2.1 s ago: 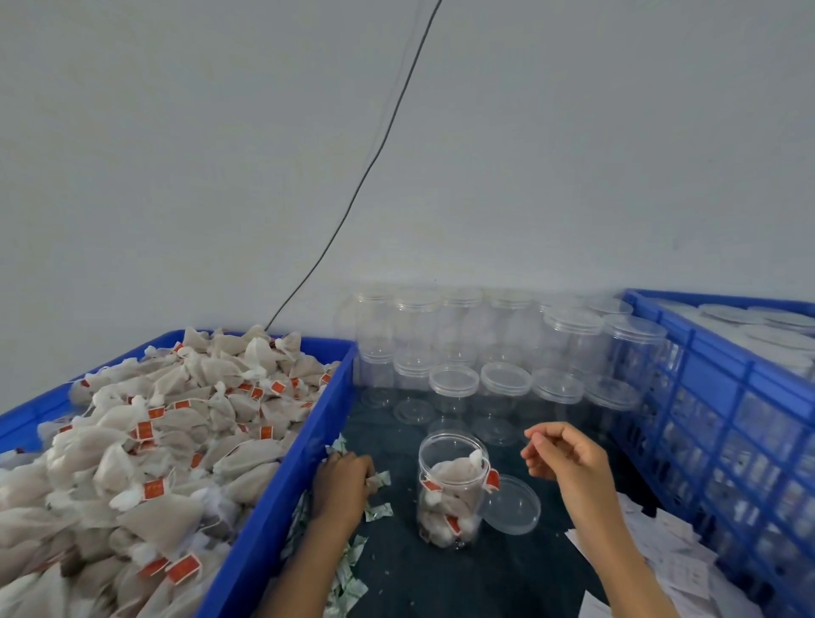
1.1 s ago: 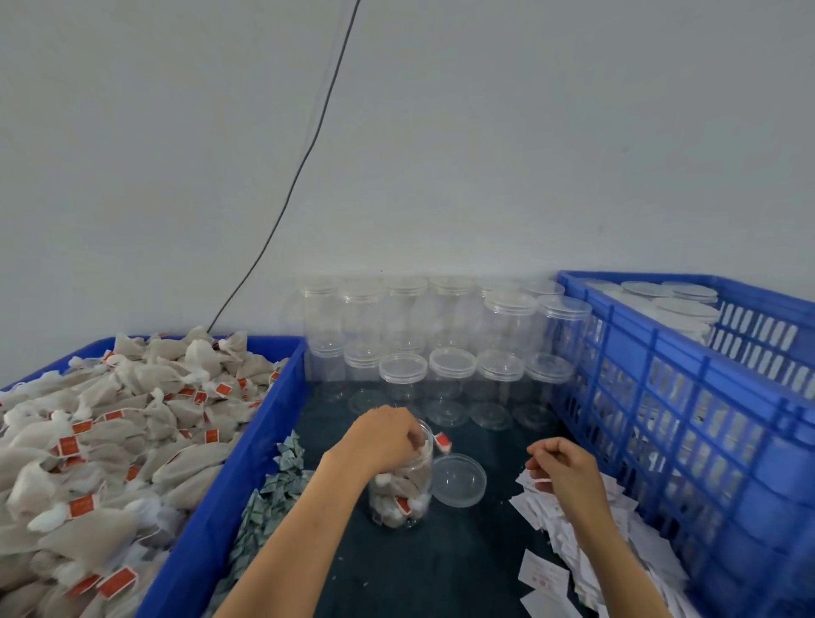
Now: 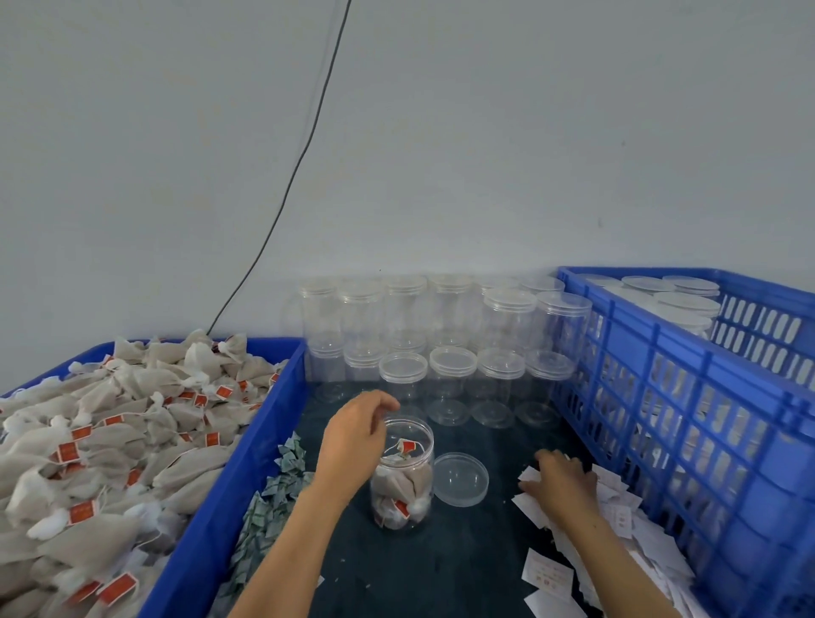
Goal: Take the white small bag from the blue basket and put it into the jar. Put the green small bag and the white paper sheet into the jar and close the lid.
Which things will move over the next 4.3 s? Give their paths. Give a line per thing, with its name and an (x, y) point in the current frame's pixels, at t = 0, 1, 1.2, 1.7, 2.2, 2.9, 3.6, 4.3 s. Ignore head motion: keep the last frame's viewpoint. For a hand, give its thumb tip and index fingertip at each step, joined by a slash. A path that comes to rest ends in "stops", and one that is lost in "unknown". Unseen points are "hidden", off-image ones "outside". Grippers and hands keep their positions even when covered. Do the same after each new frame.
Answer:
clear round jar lid: (460, 479) (460, 479) (460, 479) (460, 479) (460, 479) (462, 465) (425, 416) (426, 419)
white paper slip: (530, 475) (479, 407) (467, 391) (395, 444) (407, 462) (413, 457) (421, 459) hidden
left hand: (379, 415)/(398, 405) (430, 518)/(392, 462) (429, 517)/(392, 462) (431, 515)/(391, 464) (427, 518)/(384, 456) (419, 504)/(373, 460) (392, 490)/(382, 458) (381, 460)/(436, 481)
right hand: (523, 473)/(533, 462) (531, 464)/(524, 455) (473, 403)/(478, 400) (393, 434)/(390, 434) (472, 402)/(468, 387) (433, 502)/(478, 414) (415, 406)/(400, 382) (414, 412)/(391, 393)

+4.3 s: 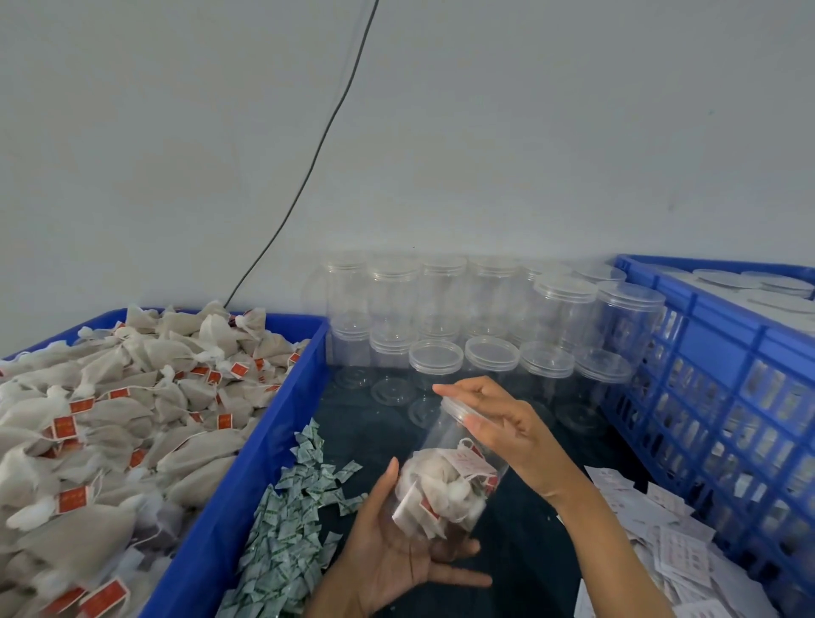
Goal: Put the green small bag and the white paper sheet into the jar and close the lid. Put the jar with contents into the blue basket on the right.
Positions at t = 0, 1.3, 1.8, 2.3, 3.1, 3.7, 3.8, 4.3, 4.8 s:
clear plastic jar: (446, 478) (438, 467) (441, 441) (642, 307) outside outside outside hidden hidden
clear round jar lid: (474, 422) (468, 415) (480, 383) (715, 237) outside hidden hidden hidden outside
white paper slip: hidden (459, 461) (464, 435) (654, 276) hidden hidden hidden hidden hidden
left hand: (416, 464)/(476, 492) (400, 451)/(445, 464) (417, 442)/(420, 420) (639, 317)/(592, 294) outside outside outside (777, 326)/(761, 303) (544, 338)/(504, 314)
right hand: (458, 412)/(431, 387) (445, 412)/(441, 372) (445, 371)/(460, 345) (624, 275)/(666, 252) outside outside outside (798, 306)/(811, 282) (613, 283)/(605, 269)

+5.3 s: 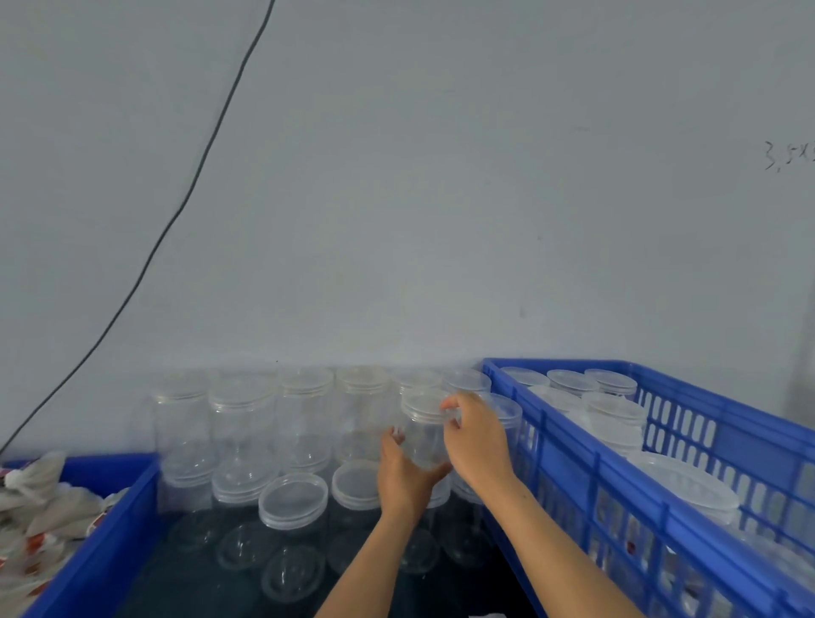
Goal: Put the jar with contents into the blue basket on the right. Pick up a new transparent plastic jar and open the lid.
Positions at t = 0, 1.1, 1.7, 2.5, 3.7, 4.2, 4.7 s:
clear plastic jar: (425, 440) outside outside outside outside stops
clear round jar lid: (427, 405) outside outside outside outside outside outside
left hand: (451, 460)/(397, 429) outside outside outside outside outside outside
right hand: (451, 414)/(440, 400) outside outside/(274, 581) outside outside outside outside

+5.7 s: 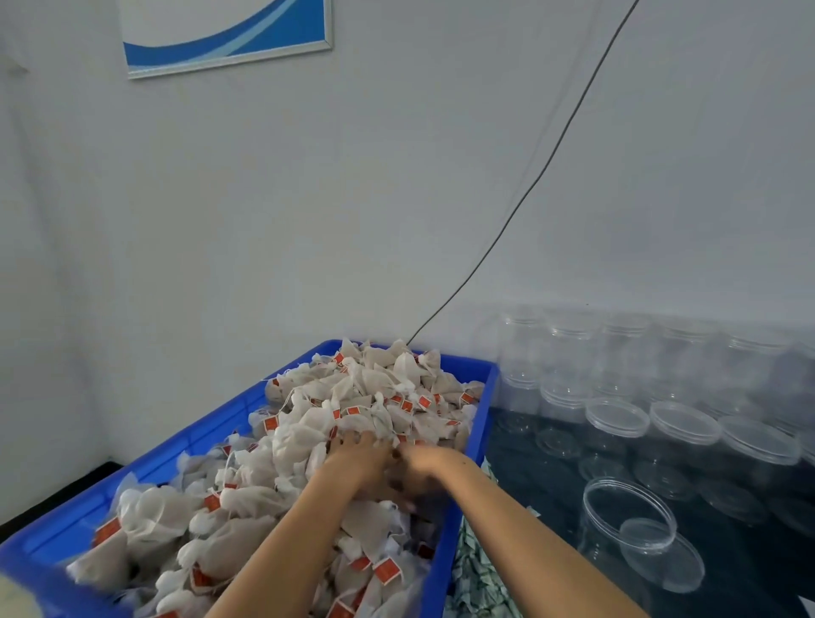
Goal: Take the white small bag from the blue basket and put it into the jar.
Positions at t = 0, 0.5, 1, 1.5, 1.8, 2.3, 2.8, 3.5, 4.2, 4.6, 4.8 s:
white tea bag: hidden (408, 439) (433, 441) (494, 406) (583, 408) (636, 432) (646, 434) (636, 488) (641, 564) (641, 564) hidden
white tea bag: hidden hidden hidden hidden hidden (659, 502) (588, 473) (602, 470) (657, 486) (667, 487) (653, 581)
white tea bag: hidden hidden hidden (430, 390) (544, 421) hidden hidden hidden (585, 451) (581, 449) (603, 444)
white tea bag: hidden hidden hidden (403, 374) (517, 405) (579, 445) (523, 432) (531, 431) (558, 428) (551, 424) (573, 427)
left hand: (408, 503)/(389, 449) (410, 479)/(376, 459) (367, 510)/(379, 468) (430, 383)/(431, 383) (556, 402)/(576, 402) (643, 464)/(634, 446) (576, 439)/(550, 424) (580, 435)/(545, 423) (601, 439)/(595, 424) (582, 423)/(577, 413) (603, 443)/(615, 429)
right hand: (403, 495)/(399, 469) (407, 444)/(399, 439) (417, 424)/(421, 417) (484, 385)/(488, 380) (568, 392)/(572, 379) (631, 422)/(625, 419) (653, 418)/(656, 412) (619, 451)/(648, 469) (608, 442)/(610, 431) (631, 448)/(639, 436) (634, 432)/(622, 420)

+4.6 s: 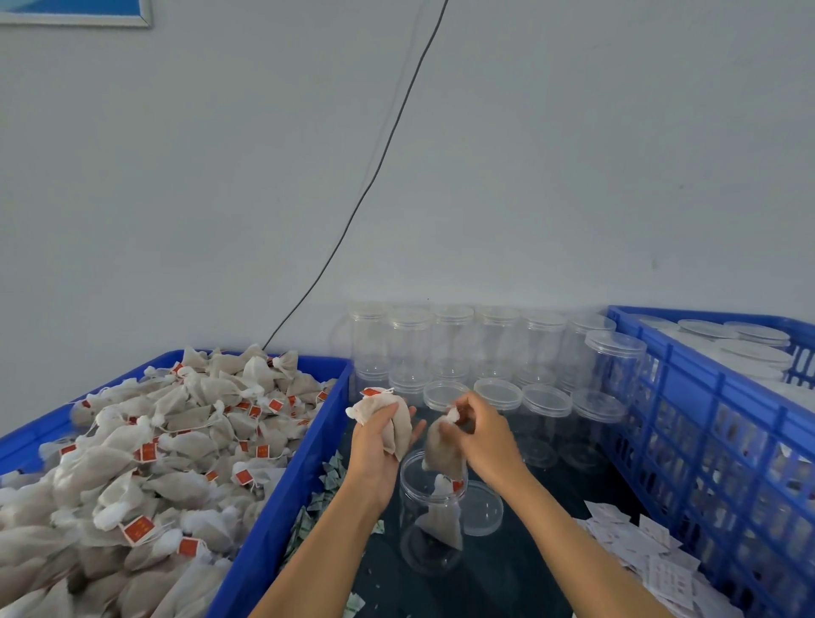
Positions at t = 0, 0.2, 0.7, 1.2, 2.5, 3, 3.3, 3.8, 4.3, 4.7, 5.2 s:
white tea bag: (444, 446) (423, 527) (423, 527) hidden hidden hidden hidden hidden hidden hidden hidden
white tea bag: (397, 427) (413, 419) (443, 416) hidden hidden hidden hidden hidden hidden hidden hidden
white tea bag: (372, 408) (388, 408) (400, 416) (408, 421) hidden hidden hidden hidden hidden hidden hidden
white tea bag: hidden hidden hidden hidden hidden hidden (274, 434) (417, 401) (440, 490) (438, 497) (437, 506)
left hand: (397, 403)/(395, 395) (412, 418)/(424, 404) (416, 426)/(425, 401) (424, 427)/(418, 414) (394, 445)/(407, 439) (253, 477)/(243, 463) (268, 425)/(253, 436) (413, 384)/(395, 391) (428, 462)/(428, 461) (442, 487)/(428, 488) (359, 494)/(377, 479)
right hand: (439, 420)/(445, 408) (438, 405)/(430, 397) (446, 393)/(446, 398) (443, 416)/(445, 411) (415, 438)/(418, 433) (304, 455)/(274, 439) (302, 459)/(287, 429) (404, 410)/(411, 417) (469, 462)/(449, 469) (453, 479)/(442, 492) (506, 505)/(485, 470)

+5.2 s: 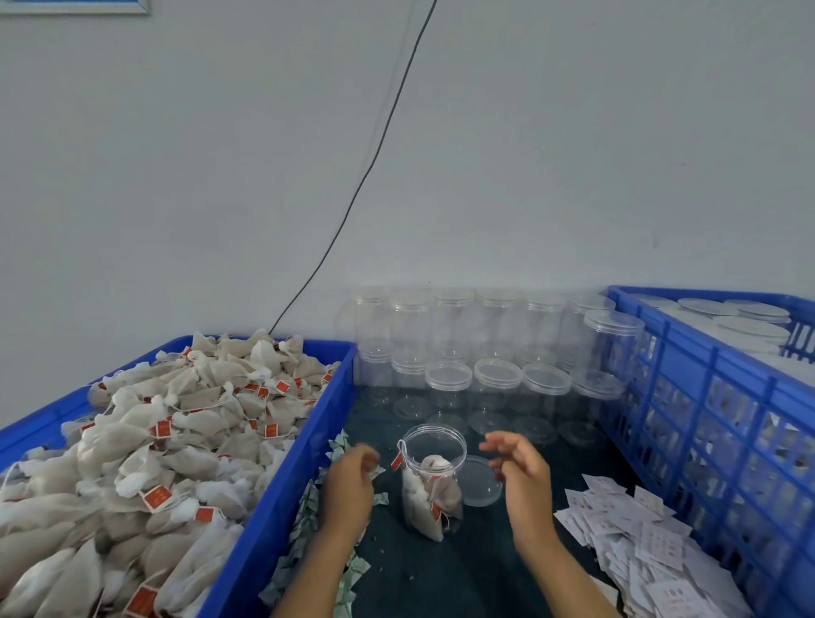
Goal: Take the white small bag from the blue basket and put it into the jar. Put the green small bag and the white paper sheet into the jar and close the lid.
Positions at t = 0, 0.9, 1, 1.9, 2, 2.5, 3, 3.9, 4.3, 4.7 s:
clear plastic jar: (432, 484) (432, 484) (432, 484) (434, 484) (435, 485) (432, 479) (433, 481) (422, 472) (418, 470) (436, 476)
clear round jar lid: (478, 480) (478, 480) (478, 480) (478, 480) (478, 480) (478, 480) (478, 480) (478, 480) (468, 467) (472, 418)
white paper slip: hidden hidden hidden hidden hidden (589, 589) (491, 446) (423, 474) (417, 465) (440, 459)
left hand: (364, 467)/(381, 453) (402, 419)/(412, 411) (383, 449)/(398, 432) (436, 434)/(442, 421) (450, 462)/(426, 400) (461, 518)/(407, 448) (459, 530)/(412, 466) (449, 516)/(401, 460) (451, 512)/(399, 461) (465, 522)/(421, 465)
right hand: (504, 476)/(484, 443) (497, 525)/(484, 497) (496, 525)/(483, 498) (487, 524)/(469, 499) (499, 516)/(480, 492) (572, 587)/(564, 544) (499, 426)/(502, 432) (477, 442)/(491, 422) (445, 488)/(482, 425) (456, 432)/(468, 368)

